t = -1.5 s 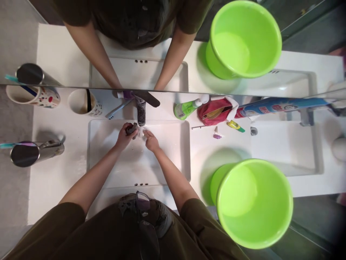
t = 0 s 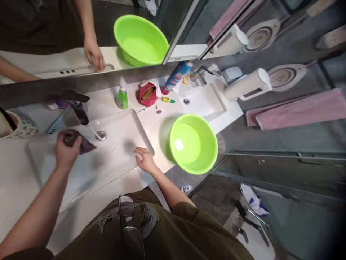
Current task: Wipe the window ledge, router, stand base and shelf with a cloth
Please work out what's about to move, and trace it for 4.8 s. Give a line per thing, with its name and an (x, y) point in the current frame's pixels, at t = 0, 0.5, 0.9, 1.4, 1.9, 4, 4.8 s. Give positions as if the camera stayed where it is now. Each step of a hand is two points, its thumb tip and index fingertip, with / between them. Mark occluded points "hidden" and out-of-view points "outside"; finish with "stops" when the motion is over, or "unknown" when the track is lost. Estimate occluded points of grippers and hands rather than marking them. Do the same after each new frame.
gray-brown cloth: (80, 142) (92, 129) (101, 154) (114, 174) (106, 172) (127, 182) (127, 182)
green plastic basin: (193, 144) (194, 145) (179, 143) (145, 137) (151, 122) (181, 208) (136, 200)
vanity cabinet door: hidden hidden hidden hidden hidden (95, 191) (78, 232)
dark faucet lever: (77, 97) (77, 98) (83, 101) stops
left hand: (82, 136)/(75, 130) (98, 121)/(97, 102) (98, 143)/(97, 133) (111, 162)/(111, 157) (99, 162)/(98, 160) (112, 191)/(112, 194) unknown
right hand: (136, 158)/(132, 154) (187, 159)/(188, 157) (183, 166)/(186, 162) (161, 160)/(166, 149) (166, 162)/(174, 148) (194, 229)/(194, 220) (150, 194)/(149, 195)

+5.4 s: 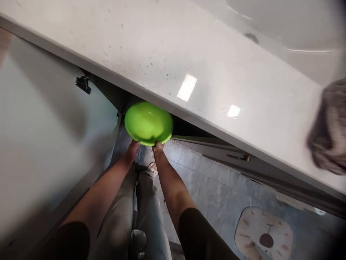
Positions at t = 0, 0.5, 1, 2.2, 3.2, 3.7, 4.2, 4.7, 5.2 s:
gray-brown cloth: (330, 129) (330, 129) (330, 129) (289, 100) (233, 67) (240, 68) (284, 56) (225, 77) (246, 64)
green plastic basin: (149, 123) (157, 107) (144, 114) hidden hidden hidden hidden hidden hidden
vanity cabinet door: (54, 144) (54, 144) (91, 146) hidden hidden hidden hidden hidden hidden
right hand: (155, 139)/(157, 135) (153, 124)/(153, 124) (48, 214)/(31, 195) (253, 123)/(253, 106) (224, 74)/(225, 70) (228, 69)/(218, 80) (286, 44)/(268, 69) (222, 82)/(221, 79) (218, 60)/(210, 77)

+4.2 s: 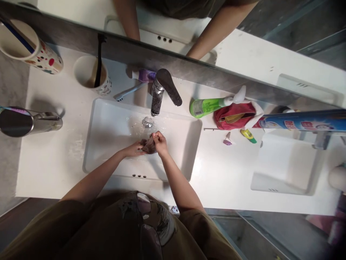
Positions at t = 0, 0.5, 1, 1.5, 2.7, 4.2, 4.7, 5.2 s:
gray-brown cloth: (150, 145) (145, 137) (144, 142) (142, 142) (136, 144) (140, 143) (138, 143) (137, 144)
left hand: (144, 151)/(143, 149) (138, 142)/(141, 134) (139, 135)/(147, 137) unknown
right hand: (156, 132)/(156, 139) (149, 133)/(151, 127) (132, 141)/(133, 145) (148, 133)/(149, 135) (139, 138)/(137, 142) (145, 136)/(146, 138) (144, 145)/(146, 141) (130, 144)/(131, 148)

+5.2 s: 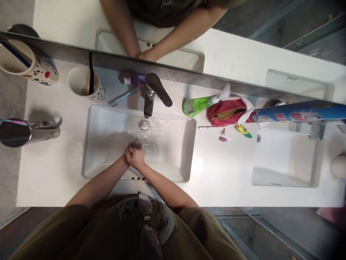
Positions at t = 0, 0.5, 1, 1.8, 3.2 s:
gray-brown cloth: (135, 147) (141, 150) (143, 149) (142, 149) (142, 143)
left hand: (137, 142)/(139, 148) (132, 141)/(131, 142) (135, 149)/(134, 150) (130, 147)/(135, 141) (135, 147)/(131, 138)
right hand: (128, 146)/(130, 151) (152, 143)/(154, 143) (154, 148)/(152, 150) (157, 145)/(157, 138) (151, 143)/(154, 137)

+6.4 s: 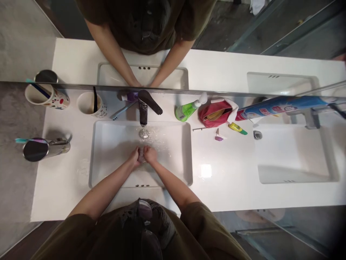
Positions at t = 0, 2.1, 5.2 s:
left hand: (138, 144)/(142, 147) (139, 145)/(142, 150) (138, 144)/(137, 155)
right hand: (145, 146)/(145, 149) (144, 159)/(139, 156) (134, 161)/(135, 159)

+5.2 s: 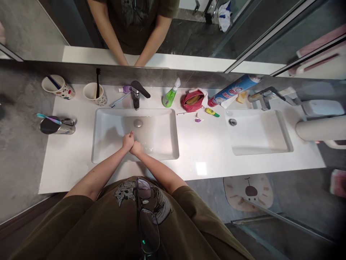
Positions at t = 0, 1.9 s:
left hand: (133, 129)/(133, 138) outside
right hand: (131, 146)/(131, 145) outside

